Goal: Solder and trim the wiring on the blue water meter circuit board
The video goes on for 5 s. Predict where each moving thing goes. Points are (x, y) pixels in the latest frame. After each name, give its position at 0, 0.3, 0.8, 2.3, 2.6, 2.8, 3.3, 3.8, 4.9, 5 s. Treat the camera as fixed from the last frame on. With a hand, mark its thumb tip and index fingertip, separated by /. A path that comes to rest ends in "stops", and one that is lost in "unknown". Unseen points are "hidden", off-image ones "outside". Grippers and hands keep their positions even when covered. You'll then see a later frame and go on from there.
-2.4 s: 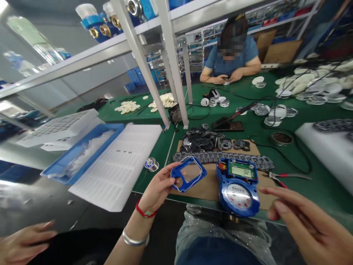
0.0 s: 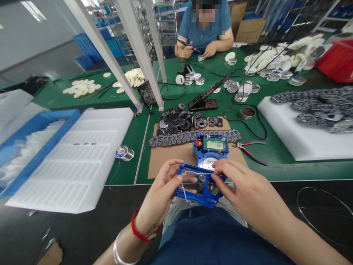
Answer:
blue plastic meter cover: (199, 185) (197, 186) (197, 189) (198, 189) (199, 196) (199, 197) (201, 197) (200, 201) (202, 204) (203, 204)
thin white rubber gasket: (199, 185) (197, 185) (196, 190) (198, 189) (199, 196) (199, 197) (201, 197) (200, 201) (202, 204) (203, 204)
left hand: (185, 174)/(183, 163) (184, 175)/(181, 165) (179, 173)/(179, 167) (180, 177)/(179, 170) (183, 179)/(182, 173) (184, 180)/(183, 173) (187, 183)/(187, 175) (190, 186)/(188, 177) (196, 187)/(194, 182) (196, 188)/(195, 182)
right hand: (216, 176)/(214, 176) (214, 176)/(215, 177) (214, 181)/(212, 177) (209, 173)/(208, 170) (195, 179)/(192, 181) (195, 179)/(195, 182) (196, 176)/(197, 181) (195, 181)/(194, 183) (202, 182)/(202, 190) (202, 183)/(201, 190)

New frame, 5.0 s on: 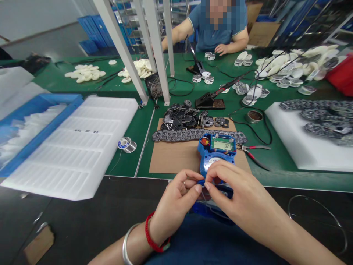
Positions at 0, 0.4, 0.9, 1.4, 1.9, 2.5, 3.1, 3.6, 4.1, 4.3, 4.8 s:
blue plastic meter cover: (211, 203) (212, 204) (212, 208) (212, 209) (214, 214) (218, 224) (214, 230) (216, 230) (217, 227) (218, 227) (217, 219)
thin white rubber gasket: (211, 203) (212, 204) (212, 208) (212, 209) (214, 214) (219, 223) (215, 229) (217, 228) (218, 224) (218, 224) (218, 217)
left hand: (206, 186)/(202, 180) (209, 189)/(204, 182) (203, 186)/(204, 182) (206, 191)/(205, 183) (200, 191)/(206, 185) (208, 202)/(205, 193) (201, 206)/(207, 201) (203, 209)/(210, 201) (206, 204)/(209, 199) (207, 204)/(209, 200) (207, 200)/(204, 195)
right hand: (210, 181)/(211, 188) (212, 182)/(209, 186) (209, 183)/(207, 187) (210, 184)/(208, 187) (209, 185)/(209, 190) (212, 194)/(212, 201) (208, 202)/(209, 207) (211, 203)/(214, 209) (215, 202)/(217, 208) (215, 203)/(217, 209) (224, 199)/(223, 202)

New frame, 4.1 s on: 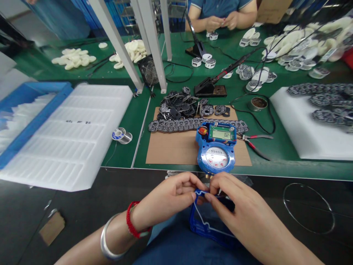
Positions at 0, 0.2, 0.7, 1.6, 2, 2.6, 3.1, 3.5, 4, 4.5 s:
blue plastic meter cover: (212, 218) (213, 218) (213, 211) (209, 202) (209, 204) (208, 203) (207, 202) (207, 206) (203, 220) (206, 224)
thin white rubber gasket: (213, 216) (213, 216) (214, 208) (210, 202) (209, 203) (208, 203) (207, 202) (207, 206) (203, 220) (206, 224)
left hand: (201, 195)/(205, 191) (203, 196)/(204, 191) (202, 191)/(200, 186) (193, 182)/(192, 181) (190, 182)/(190, 182) (190, 184)/(189, 183) (189, 183)/(189, 182) (189, 185)/(188, 183) (190, 195)/(183, 196) (197, 198)/(186, 198)
right hand: (211, 193)/(212, 200) (211, 194)/(213, 201) (220, 190)/(219, 193) (224, 183)/(223, 190) (224, 187)/(222, 190) (226, 188)/(220, 188) (226, 187)/(218, 187) (226, 188)/(217, 188) (225, 202)/(215, 207) (223, 200)/(225, 214)

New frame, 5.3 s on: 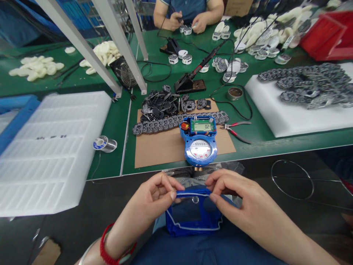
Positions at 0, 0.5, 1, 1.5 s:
right hand: (215, 192)/(218, 202) (214, 192)/(209, 193) (206, 191)/(205, 198) (209, 193)/(213, 202)

